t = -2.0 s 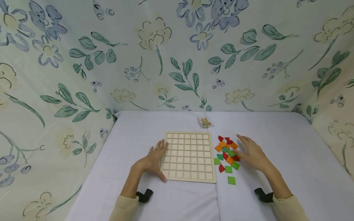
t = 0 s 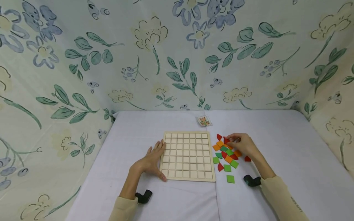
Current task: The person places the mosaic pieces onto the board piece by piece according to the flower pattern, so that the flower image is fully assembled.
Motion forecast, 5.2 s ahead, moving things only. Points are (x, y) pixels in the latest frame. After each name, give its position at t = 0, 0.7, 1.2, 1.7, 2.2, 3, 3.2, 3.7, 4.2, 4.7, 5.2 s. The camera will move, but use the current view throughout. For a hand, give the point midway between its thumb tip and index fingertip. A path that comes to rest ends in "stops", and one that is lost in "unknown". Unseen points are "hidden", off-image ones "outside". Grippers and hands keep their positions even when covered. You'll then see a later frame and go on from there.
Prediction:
red quarter-circle tile: (226, 141) (226, 140) (226, 141) (226, 141) (225, 141) (226, 141) (226, 140) (226, 141) (225, 141) (222, 136) (203, 137)
right hand: (230, 141) (229, 140) (229, 142) (231, 142) (229, 142) (229, 143) (228, 142) (229, 142) (230, 141) (225, 138) (207, 139)

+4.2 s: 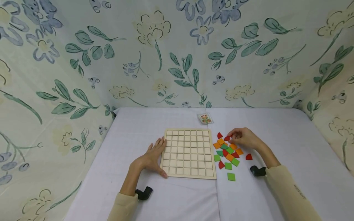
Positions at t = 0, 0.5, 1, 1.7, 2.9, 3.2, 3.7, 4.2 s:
red quarter-circle tile: (227, 139) (223, 134) (204, 135) (196, 138) stops
right hand: (232, 140) (227, 136) (208, 137) (200, 139) (198, 139) (198, 139) (199, 139) (218, 134)

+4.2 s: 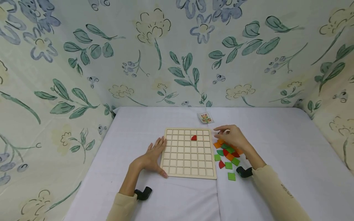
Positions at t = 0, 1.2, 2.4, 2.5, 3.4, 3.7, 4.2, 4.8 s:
small red triangle tile: hidden (229, 132) (229, 131) (229, 131) (197, 135) (191, 136) (188, 136) (187, 136)
right hand: (218, 134) (232, 133) (233, 133) (232, 133) (200, 137) (193, 139) stops

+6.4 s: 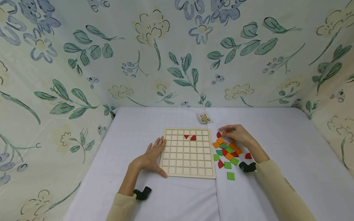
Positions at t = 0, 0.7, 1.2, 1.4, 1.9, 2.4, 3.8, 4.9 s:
red quarter-circle tile: (218, 135) (218, 135) (219, 134) (218, 134) (218, 133) (218, 131) (183, 134) (182, 136)
right hand: (224, 132) (222, 135) (222, 135) (222, 135) (222, 134) (222, 132) (185, 136) (185, 138)

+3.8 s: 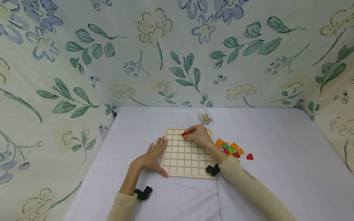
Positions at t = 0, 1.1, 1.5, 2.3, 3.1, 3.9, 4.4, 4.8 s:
right hand: (187, 136) (187, 138) (186, 139) (204, 134) (224, 143) (226, 139) stops

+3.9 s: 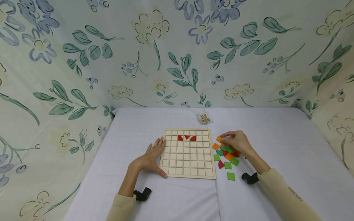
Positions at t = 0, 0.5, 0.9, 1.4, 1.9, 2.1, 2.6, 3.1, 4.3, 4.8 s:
orange square tile: (219, 139) (219, 138) (218, 138) (219, 137) (211, 135) (204, 138) (197, 143) (197, 144) (193, 144) (193, 144)
right hand: (224, 139) (224, 138) (223, 139) (223, 138) (216, 136) (208, 138) (200, 144) (200, 144) (197, 145) (206, 138)

